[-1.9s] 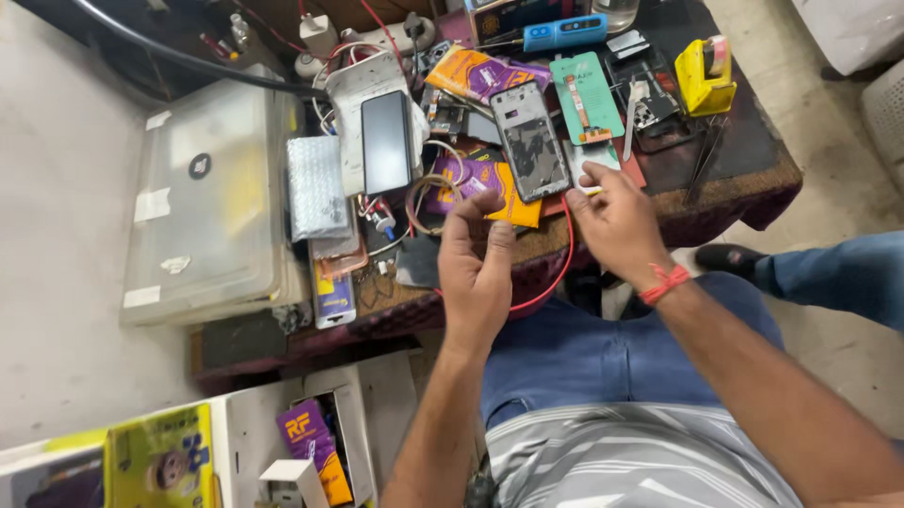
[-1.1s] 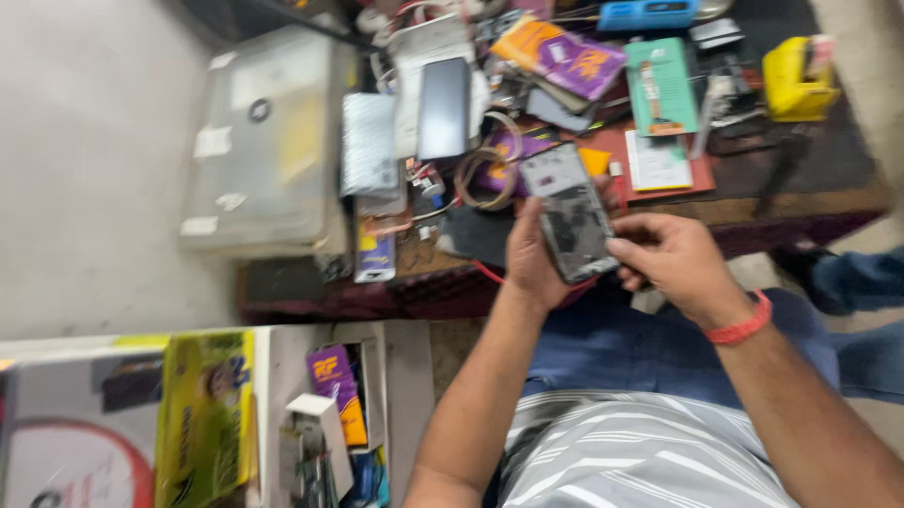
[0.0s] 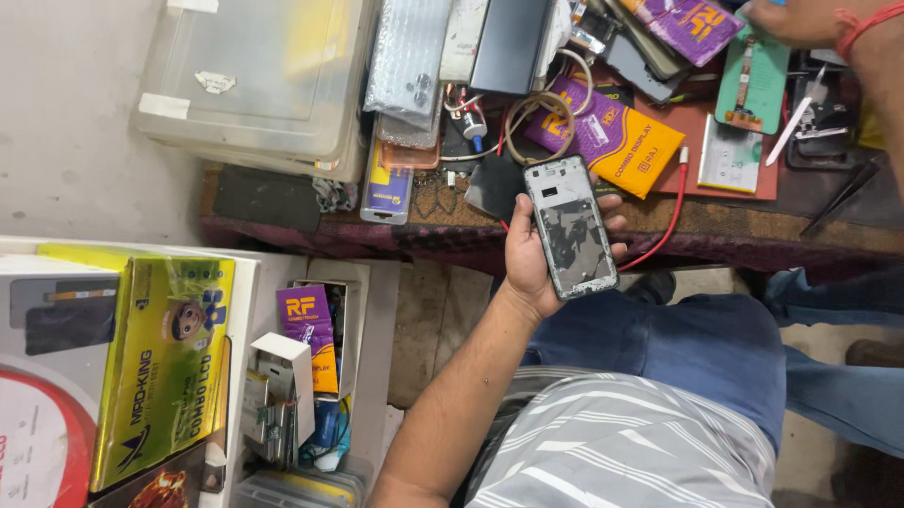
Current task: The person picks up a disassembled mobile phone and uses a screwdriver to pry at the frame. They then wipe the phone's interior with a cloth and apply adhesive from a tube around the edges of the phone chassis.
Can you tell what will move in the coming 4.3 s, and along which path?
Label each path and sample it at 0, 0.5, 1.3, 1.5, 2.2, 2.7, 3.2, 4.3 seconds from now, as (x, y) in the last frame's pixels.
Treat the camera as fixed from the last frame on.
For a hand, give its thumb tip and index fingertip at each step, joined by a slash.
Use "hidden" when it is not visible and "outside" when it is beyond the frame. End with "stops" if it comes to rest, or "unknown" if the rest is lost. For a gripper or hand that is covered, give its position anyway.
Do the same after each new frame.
disassembled phone chassis: (571, 227) (569, 216) (559, 221) (550, 224) (577, 236) (618, 248) (632, 257) (617, 343)
blue electric screwdriver: hidden hidden (651, 352) (643, 357) (648, 344) (652, 350) (635, 331) (719, 338)
left hand: (519, 191)/(593, 180) (513, 184)/(601, 180) (493, 228)/(575, 177) (488, 235)/(561, 181) (504, 238)/(589, 201) (550, 234)/(642, 212) (562, 247)/(652, 230) (590, 274)/(660, 309)

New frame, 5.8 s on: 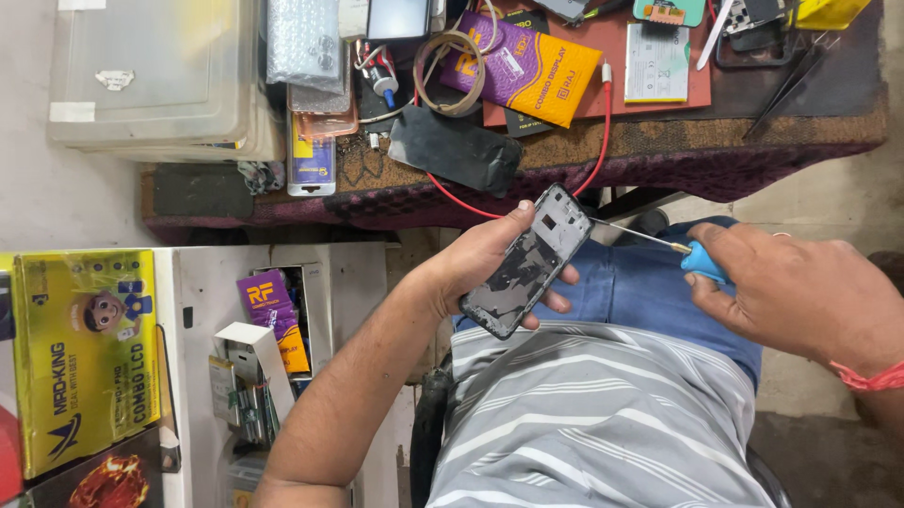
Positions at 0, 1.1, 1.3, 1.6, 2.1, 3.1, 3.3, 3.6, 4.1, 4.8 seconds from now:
disassembled phone chassis: (527, 261) (574, 227) (585, 222) (589, 230) (579, 212) (574, 194) (573, 180) (554, 171) (533, 163) (512, 246)
blue electric screwdriver: (703, 262) (677, 281) (707, 295) (744, 262) (699, 277) (668, 292) (667, 289) (653, 284) (615, 292) outside
left hand: (525, 200)/(571, 240) (566, 160)/(604, 207) (592, 207)/(605, 206) (599, 207)/(610, 205) (592, 186)/(602, 187) (583, 165)/(595, 169) (575, 149)/(590, 154) (554, 141)/(567, 142) (506, 133)/(560, 106) (448, 222)/(526, 191)
right hand: (698, 279)/(714, 242) (683, 303)/(665, 257) (717, 317)/(693, 272) (741, 283)/(735, 241) (687, 301)/(681, 256) (665, 311)/(656, 264) (658, 312)/(649, 262) (645, 309)/(637, 261) (611, 310)/(611, 268) outside

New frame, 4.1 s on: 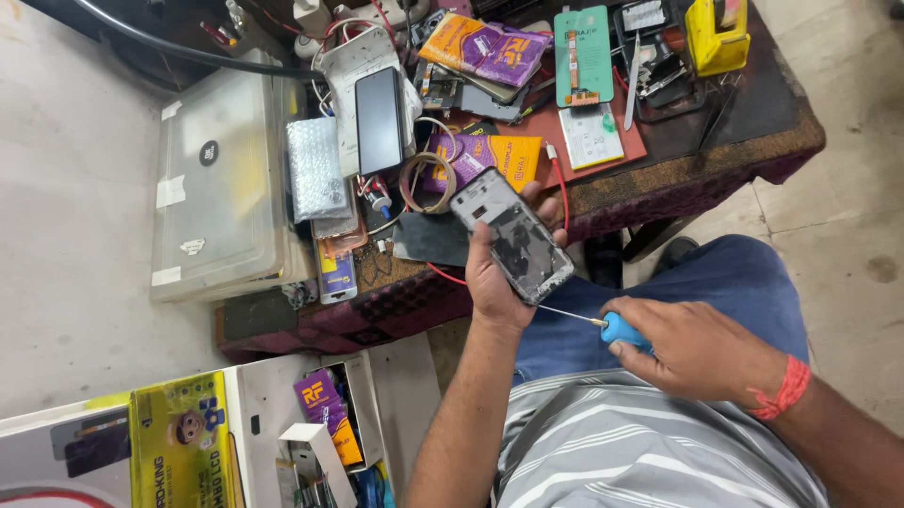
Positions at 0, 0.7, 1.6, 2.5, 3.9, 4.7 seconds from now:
disassembled phone chassis: (511, 236) (519, 309) hidden (532, 180) stops
blue electric screwdriver: (624, 332) (574, 64) (546, 84) stops
replacement display, green back and black RF front: (583, 56) (583, 56) outside (594, 133) (609, 306) (631, 316)
left hand: (477, 220)/(518, 187) (453, 300)/(514, 260) (525, 224)/(553, 198) (531, 153)/(487, 113) (580, 258)/(659, 274) (627, 271)/(683, 299)
right hand: (613, 350)/(607, 311) (560, 56)/(565, 53) (593, 59)/outside (623, 160)/(607, 156) (647, 237)/(643, 238) (669, 255)/(674, 247)

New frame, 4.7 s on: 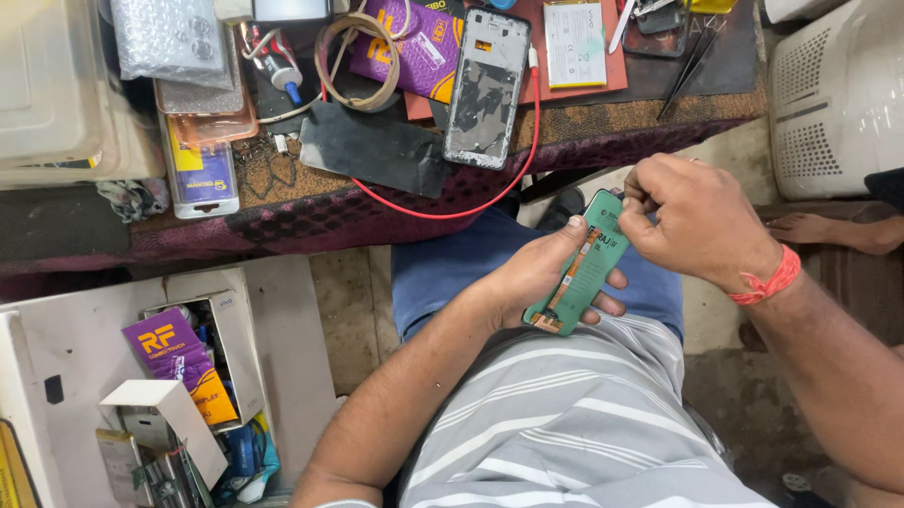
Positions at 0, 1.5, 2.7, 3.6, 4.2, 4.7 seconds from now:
disassembled phone chassis: (487, 89) (487, 89) (493, 98) (536, 189) (541, 144) (465, 178)
replacement display, green back and black RF front: (579, 264) (603, 118) outside stops
left hand: (578, 214)/(620, 249) (599, 114)/(585, 85) (469, 79)/(506, 73) (463, 90)/(572, 152) (369, 78)/(484, 64) (370, 146)/(473, 103)
right hand: (629, 202)/(636, 194) (618, 174)/(625, 129) (501, 201)/(519, 131) (592, 155)/(598, 108) (574, 193)/(599, 165) (539, 228)/(523, 214)

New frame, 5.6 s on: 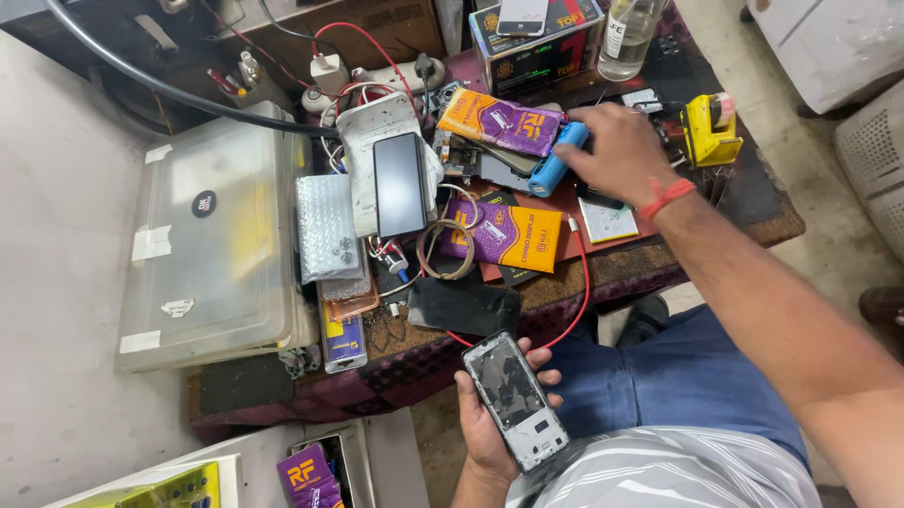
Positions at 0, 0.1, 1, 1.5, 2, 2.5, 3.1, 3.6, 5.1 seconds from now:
disassembled phone chassis: (514, 401) (525, 397) (514, 417) (491, 421) (505, 412) (515, 406) (508, 409) (503, 410) (546, 380)
black smartphone on a white tray: (400, 183) (400, 183) (400, 183) (400, 183) (400, 183) (395, 178) (432, 128) (450, 155) (450, 155)
orange and purple RF packet: (500, 121) (493, 122) (477, 105) (507, 117) stops
left hand: (454, 370)/(526, 340) (461, 370)/(534, 338) (452, 395)/(517, 357) (433, 411)/(491, 362) (439, 399)/(496, 353) (454, 397)/(509, 350) (447, 402)/(501, 350) (441, 407)/(493, 349) (494, 372)/(520, 320)
right hand: (552, 153)/(565, 111) (509, 168)/(526, 96) (486, 145)/(498, 103) (503, 61)/(476, 1) unknown

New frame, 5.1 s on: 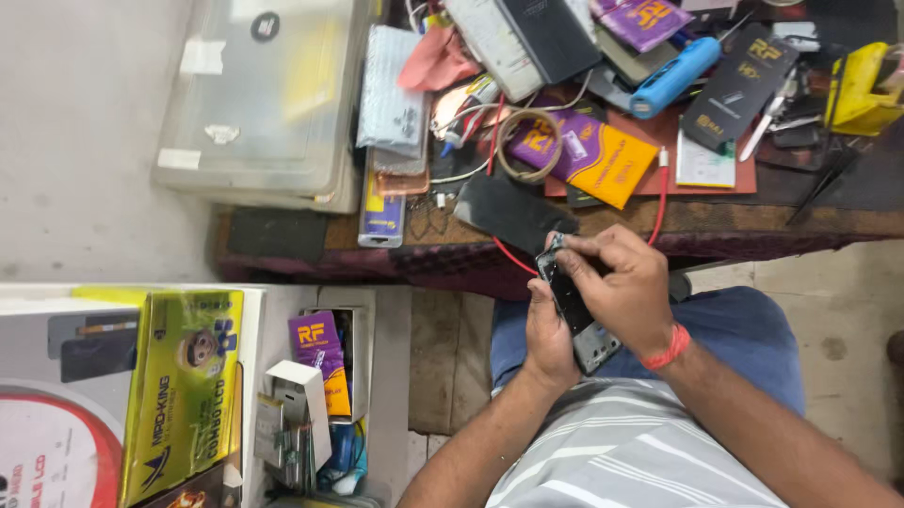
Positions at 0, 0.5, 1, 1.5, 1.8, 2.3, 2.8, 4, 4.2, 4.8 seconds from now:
disassembled phone chassis: (576, 308) (611, 319) (604, 324) (567, 283) (566, 276) (574, 287) (586, 294) (602, 328) (603, 330) (593, 295)
small grey wiping cloth: (555, 247) (631, 250) (593, 260) (583, 348) (618, 327) (597, 319) (577, 317) (645, 279) (630, 269) (582, 309)
left hand: (527, 285)/(565, 244) (551, 280)/(592, 242) (544, 282)/(605, 267) (509, 259)/(545, 212) (519, 259)/(548, 211) (531, 262)/(559, 217) (532, 263)/(582, 232) (542, 278)/(611, 270) (546, 280)/(613, 277) (544, 268)/(581, 244)
right hand: (560, 263)/(566, 243) (625, 252)/(629, 240) (607, 268)/(607, 248) (582, 354)/(579, 336) (612, 337)/(612, 317) (594, 307)/(595, 290) (587, 324)/(580, 301) (662, 266)/(671, 249) (640, 264)/(649, 245) (586, 320)/(585, 302)

